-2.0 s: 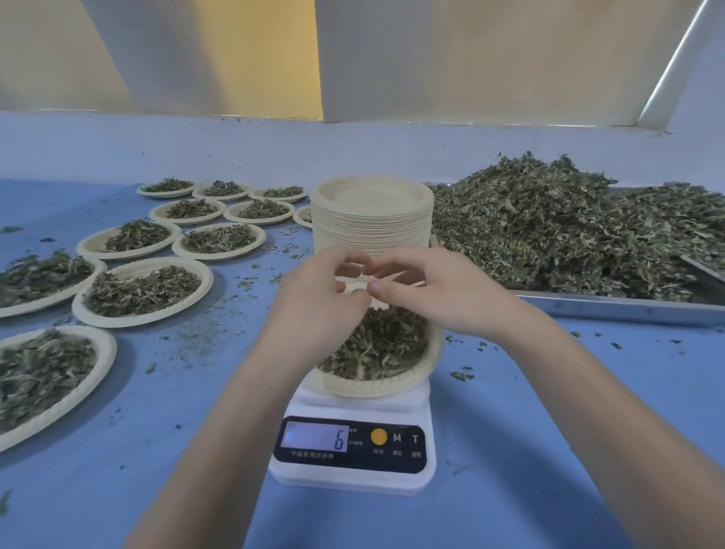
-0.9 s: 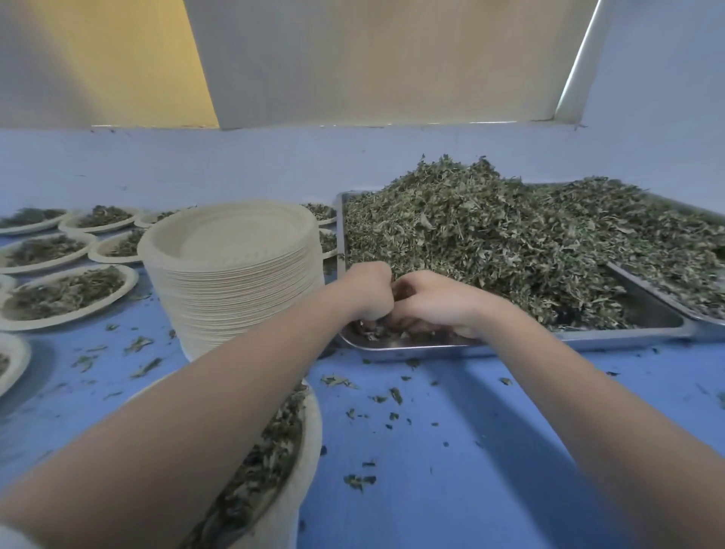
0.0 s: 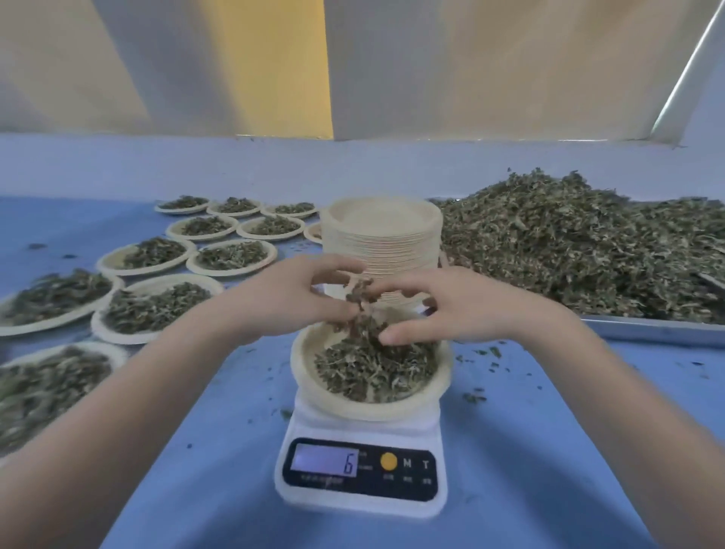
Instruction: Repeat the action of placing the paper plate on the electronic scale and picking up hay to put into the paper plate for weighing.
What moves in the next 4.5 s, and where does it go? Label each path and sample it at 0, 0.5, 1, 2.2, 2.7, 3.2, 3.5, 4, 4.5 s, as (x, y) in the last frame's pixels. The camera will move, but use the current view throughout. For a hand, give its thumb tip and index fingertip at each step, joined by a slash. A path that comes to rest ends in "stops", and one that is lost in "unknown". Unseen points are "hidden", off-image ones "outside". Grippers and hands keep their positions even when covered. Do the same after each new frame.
pinch of hay: hidden hidden hidden hidden hidden hidden hidden (356, 336) (386, 283)
left hand: (362, 311)/(380, 271) (333, 309)/(349, 291) (329, 327)/(339, 296) (320, 321)/(321, 295) (318, 319)/(320, 295) (318, 318)/(320, 295) (313, 314)/(314, 294) stops
right hand: (377, 334)/(358, 292) (387, 347)/(370, 281) (397, 395)/(379, 287) (386, 292)/(374, 277) (386, 287)/(379, 272) (452, 277)/(465, 299) (345, 340)/(334, 318) (347, 324)/(341, 322) (386, 258)/(381, 255)

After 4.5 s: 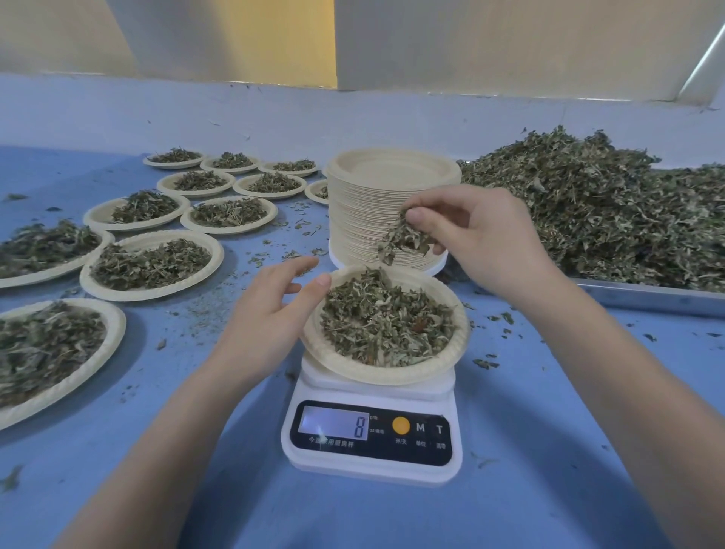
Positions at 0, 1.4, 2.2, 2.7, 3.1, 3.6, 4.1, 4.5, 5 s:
pinch of hay: hidden hidden (360, 290) (381, 237) (387, 229) (386, 232) (466, 207) hidden hidden
left hand: (321, 270)/(321, 252) (324, 275)/(326, 255) (320, 271)/(321, 253) (318, 271)/(322, 254) (317, 270)/(320, 252) (321, 274)/(325, 250) (400, 240)/(408, 207) (444, 231)/(451, 203) (339, 291)/(331, 256)
right hand: (405, 210)/(401, 206) (473, 239)/(475, 254) (359, 270)/(348, 262) (389, 227)/(377, 212) (401, 222)/(393, 194) (400, 232)/(392, 212) (483, 201)/(478, 185) (473, 253)/(462, 247) (440, 394)/(431, 257)

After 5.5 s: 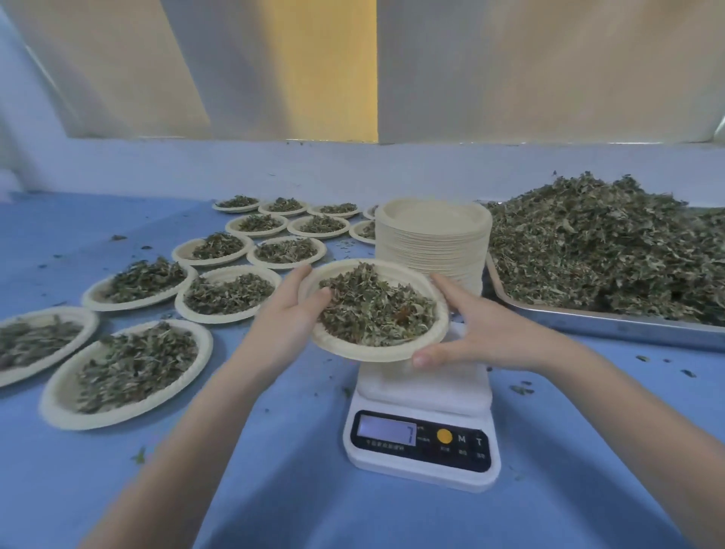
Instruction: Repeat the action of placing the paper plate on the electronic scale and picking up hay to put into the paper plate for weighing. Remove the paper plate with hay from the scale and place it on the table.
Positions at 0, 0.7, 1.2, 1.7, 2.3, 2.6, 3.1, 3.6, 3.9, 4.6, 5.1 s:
paper plate: (373, 309) (183, 227) (167, 205) (195, 220) stops
paper plate: hidden hidden hidden hidden hidden hidden (435, 208) (432, 217) (436, 201) (435, 203) (417, 336)
left hand: (325, 281)/(312, 253) (137, 230)/(115, 224) (144, 212)/(144, 216) (185, 228)/(180, 222) (184, 200)/(182, 193) (214, 179)/(224, 177) (411, 210)/(400, 211) (370, 218)/(378, 210) (375, 198)/(386, 186) (371, 201)/(376, 189) (361, 326)/(350, 312)
right hand: (408, 365)/(400, 267) (224, 224)/(225, 226) (205, 202)/(210, 208) (246, 195)/(250, 203) (221, 180)/(224, 183) (225, 153)/(222, 155) (461, 190)/(457, 199) (480, 211)/(485, 213) (489, 197)/(491, 202) (500, 198)/(496, 211) (475, 327)/(467, 325)

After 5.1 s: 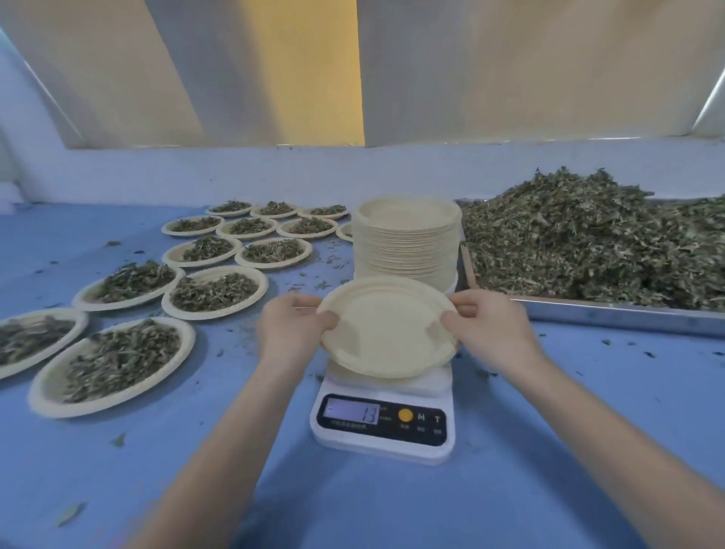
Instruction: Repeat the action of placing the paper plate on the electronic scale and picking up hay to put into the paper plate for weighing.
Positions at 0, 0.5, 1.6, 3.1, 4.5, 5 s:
paper plate: (389, 326) (394, 335) (400, 343) stops
handful of hay: hidden hidden (562, 262) (533, 230) (395, 333) (395, 333)
left hand: (334, 317)/(324, 304) (333, 305)/(316, 313) (545, 265)/(536, 242) (515, 245)/(523, 214) (383, 303)/(396, 256) (380, 289)/(376, 257)
right hand: (442, 315)/(433, 313) (455, 290)/(470, 283) (540, 276)/(559, 243) (525, 233)/(520, 208) (393, 301)/(379, 284) (421, 339)/(416, 272)

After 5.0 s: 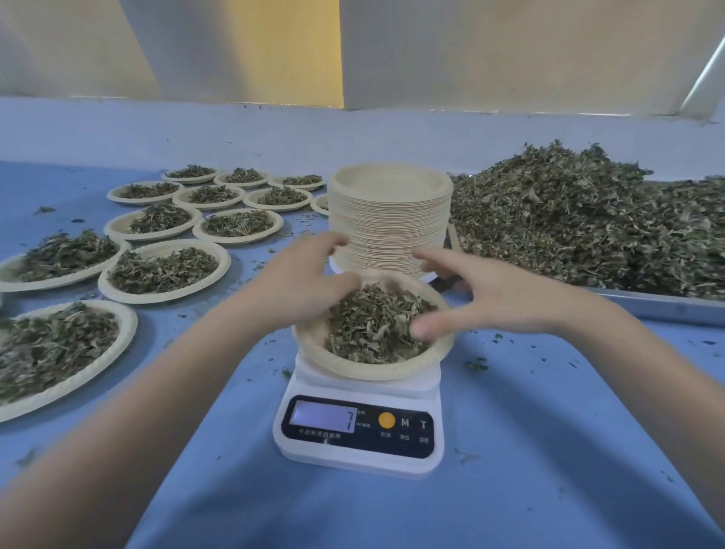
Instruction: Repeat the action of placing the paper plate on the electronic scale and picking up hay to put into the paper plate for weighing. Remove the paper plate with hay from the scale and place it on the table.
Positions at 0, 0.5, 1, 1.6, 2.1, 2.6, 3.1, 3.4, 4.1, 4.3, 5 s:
paper plate: (374, 324) (336, 281) (92, 197) (47, 220) (87, 213) stops
paper plate: hidden hidden hidden hidden hidden hidden (389, 195) (389, 177) (374, 306) (375, 328) (376, 325)
handful of hay: (377, 323) (338, 279) (80, 184) (51, 214) (86, 210) stops
left hand: (361, 271)/(356, 233) (259, 266)/(282, 263) (15, 203)/(30, 212) (10, 226)/(8, 227) (47, 216)/(44, 209) (195, 103)/(213, 109) (340, 182)/(340, 174) (336, 153)/(350, 151) (315, 284)/(312, 267) (324, 305)/(313, 289) (309, 296)/(307, 302)
right hand: (409, 333)/(401, 251) (391, 340)/(383, 240) (184, 201)/(183, 171) (134, 187)/(133, 171) (127, 191)/(124, 174) (189, 73)/(196, 66) (440, 179)/(446, 176) (447, 151)/(444, 162) (435, 282)/(414, 269) (430, 307)/(416, 293) (437, 282)/(432, 284)

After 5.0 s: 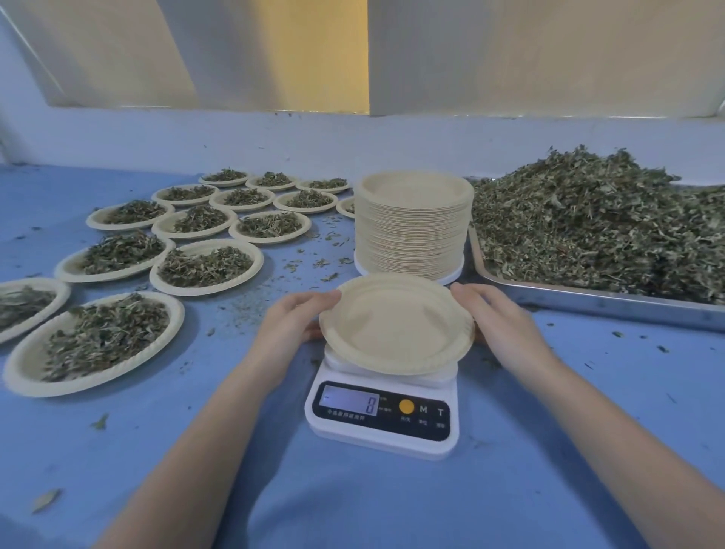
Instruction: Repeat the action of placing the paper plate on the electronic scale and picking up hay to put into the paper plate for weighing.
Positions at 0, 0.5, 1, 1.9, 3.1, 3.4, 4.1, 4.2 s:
handful of hay: hidden hidden hidden (527, 269) (505, 207) (409, 277) (390, 311) (390, 311)
left hand: (336, 293)/(333, 299) (348, 293)/(323, 276) (550, 270)/(542, 225) (512, 290)/(509, 251) (481, 238)/(482, 232) (405, 311)/(417, 276) (421, 252)/(444, 238) (441, 238)/(463, 226)
right hand: (455, 283)/(451, 286) (451, 288)/(453, 277) (524, 255)/(540, 222) (541, 298)/(521, 248) (495, 229)/(487, 214) (401, 292)/(383, 257) (423, 237)/(405, 233) (446, 225)/(430, 220)

